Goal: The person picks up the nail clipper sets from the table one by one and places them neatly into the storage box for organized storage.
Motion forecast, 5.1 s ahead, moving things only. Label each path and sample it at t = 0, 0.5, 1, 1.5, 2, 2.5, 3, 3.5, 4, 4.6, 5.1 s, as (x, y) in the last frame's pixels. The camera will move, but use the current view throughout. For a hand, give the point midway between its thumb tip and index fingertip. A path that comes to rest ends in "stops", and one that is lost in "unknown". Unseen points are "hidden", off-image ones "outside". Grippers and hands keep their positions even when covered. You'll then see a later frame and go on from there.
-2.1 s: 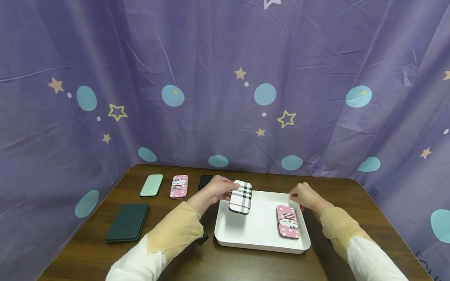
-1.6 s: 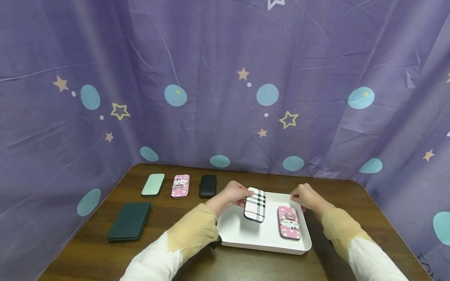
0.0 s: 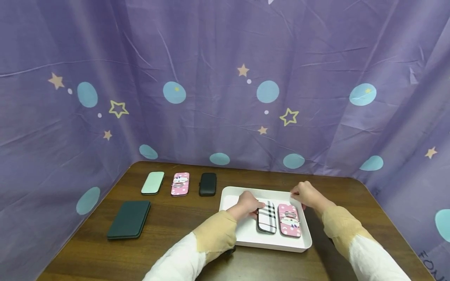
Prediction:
left hand: (256, 206) (255, 206) (253, 207) (253, 206) (253, 206) (252, 207) (248, 212) (242, 208) (235, 205) (223, 206) (206, 206)

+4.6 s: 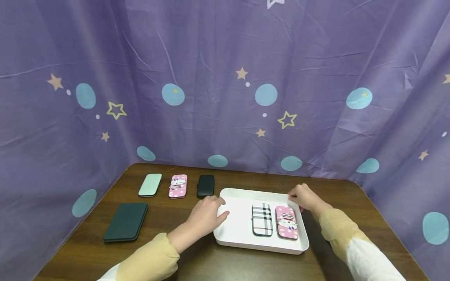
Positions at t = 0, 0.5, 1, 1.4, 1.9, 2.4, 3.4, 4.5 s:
left hand: (221, 208) (203, 208) (185, 202) (168, 199) (155, 196) (144, 195) (132, 198) (130, 203)

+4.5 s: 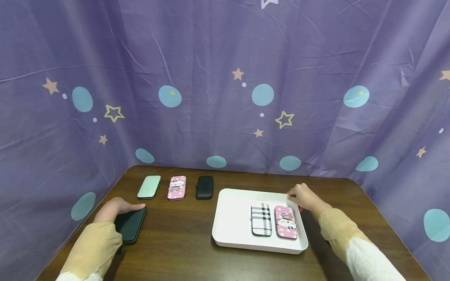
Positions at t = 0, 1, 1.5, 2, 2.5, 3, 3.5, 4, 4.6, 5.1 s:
large dark green nail clipper case: (129, 224) (128, 224) (128, 224) (129, 223) (138, 221) (147, 215) (157, 212) (168, 210) (180, 207) (192, 206)
left hand: (128, 206) (123, 211) (124, 213) (125, 212) (133, 210) (142, 205) (152, 200) (163, 198) (175, 193) (186, 191)

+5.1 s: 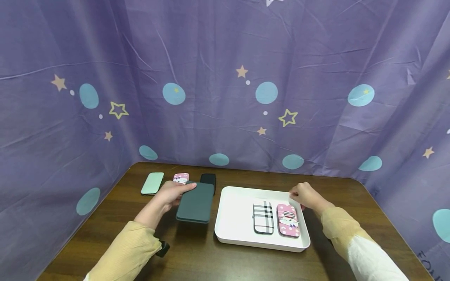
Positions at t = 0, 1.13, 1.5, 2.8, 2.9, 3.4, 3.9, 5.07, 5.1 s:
large dark green nail clipper case: (195, 203) (223, 205) (228, 204) (239, 210) (239, 210) (239, 211) (239, 215) stops
left hand: (189, 188) (215, 191) (220, 190) (229, 195) (229, 196) (231, 198) (234, 202) (234, 207) (234, 207)

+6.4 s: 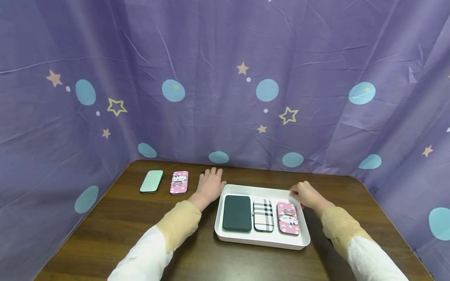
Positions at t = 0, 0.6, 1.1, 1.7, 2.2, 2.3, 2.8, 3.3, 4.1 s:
small black nail clipper case: (208, 181) (208, 181) (208, 181) (211, 177) (210, 181) (210, 181) (210, 181) (212, 180) (216, 171)
left hand: (218, 177) (210, 176) (204, 178) (203, 178) (203, 178) (202, 177) (202, 176) (202, 175) (208, 167)

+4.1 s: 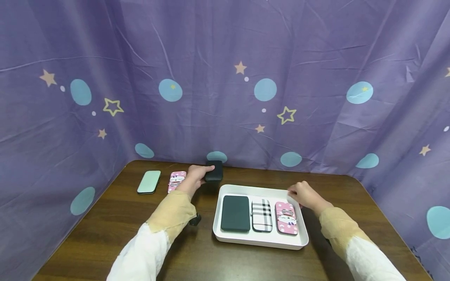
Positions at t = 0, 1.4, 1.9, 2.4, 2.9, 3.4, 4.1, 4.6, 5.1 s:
small black nail clipper case: (214, 172) (255, 183) (268, 192) (278, 198) (283, 206) (286, 213) (290, 214) stops
left hand: (206, 167) (248, 179) (261, 187) (271, 194) (276, 201) (278, 206) (281, 207) stops

